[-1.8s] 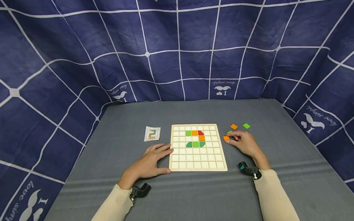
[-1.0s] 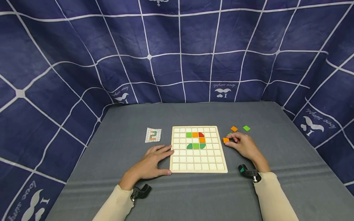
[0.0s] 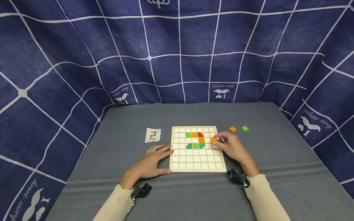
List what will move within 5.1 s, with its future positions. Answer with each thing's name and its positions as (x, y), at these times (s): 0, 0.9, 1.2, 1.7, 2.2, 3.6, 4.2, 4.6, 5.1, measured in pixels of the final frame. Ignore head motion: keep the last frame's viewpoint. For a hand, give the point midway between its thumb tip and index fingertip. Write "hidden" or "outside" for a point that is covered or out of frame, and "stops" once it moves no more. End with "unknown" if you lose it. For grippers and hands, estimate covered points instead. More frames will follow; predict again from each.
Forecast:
orange square tile: (213, 140) (194, 145) (192, 146) (190, 148) (190, 150) stops
right hand: (212, 142) (192, 147) (190, 150) (188, 152) (187, 153) (186, 155) (189, 151) (197, 143) (215, 133)

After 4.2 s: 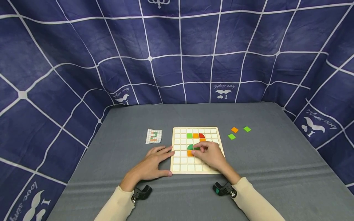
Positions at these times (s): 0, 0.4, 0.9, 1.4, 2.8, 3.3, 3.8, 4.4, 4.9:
right hand: (190, 152) (198, 144) (217, 134) (226, 131) (231, 136) (231, 137) (232, 137) (230, 137) (229, 136)

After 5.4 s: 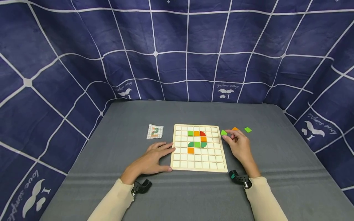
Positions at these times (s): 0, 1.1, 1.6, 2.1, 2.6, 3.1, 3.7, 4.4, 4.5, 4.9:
green square tile: (223, 133) (206, 142) (195, 150) (192, 155) stops
right hand: (224, 134) (205, 145) (193, 154) (190, 157) (189, 159) (189, 159) (189, 159) (189, 160) (189, 160) (191, 156)

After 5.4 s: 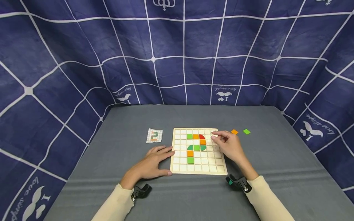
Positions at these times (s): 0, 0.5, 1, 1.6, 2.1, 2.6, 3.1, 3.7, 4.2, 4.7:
orange square tile: (235, 132) hidden hidden (234, 132) (234, 132) (233, 132) (232, 132) (229, 131) (224, 131) (217, 134)
right hand: (211, 137) (229, 123) (232, 127) (234, 132) (236, 133) (235, 134) (235, 133) (232, 132) (226, 131) (218, 135)

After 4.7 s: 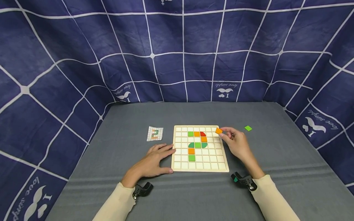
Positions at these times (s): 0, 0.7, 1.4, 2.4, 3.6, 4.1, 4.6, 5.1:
orange square tile: (218, 131) (206, 144) (200, 153) (199, 158) stops
right hand: (220, 132) (206, 147) (200, 156) (198, 160) (200, 155) (209, 141) (236, 123) (248, 120)

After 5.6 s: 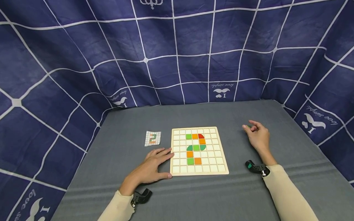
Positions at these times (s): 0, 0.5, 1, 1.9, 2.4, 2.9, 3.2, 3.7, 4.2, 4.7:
green square tile: (246, 128) (247, 128) (246, 127) (245, 128) (244, 128) (242, 128) (239, 127) (230, 127) (216, 138) (206, 149)
right hand: (247, 124) (249, 128) (249, 129) (248, 129) (248, 129) (245, 128) (242, 127) (233, 128) (217, 140) (207, 151)

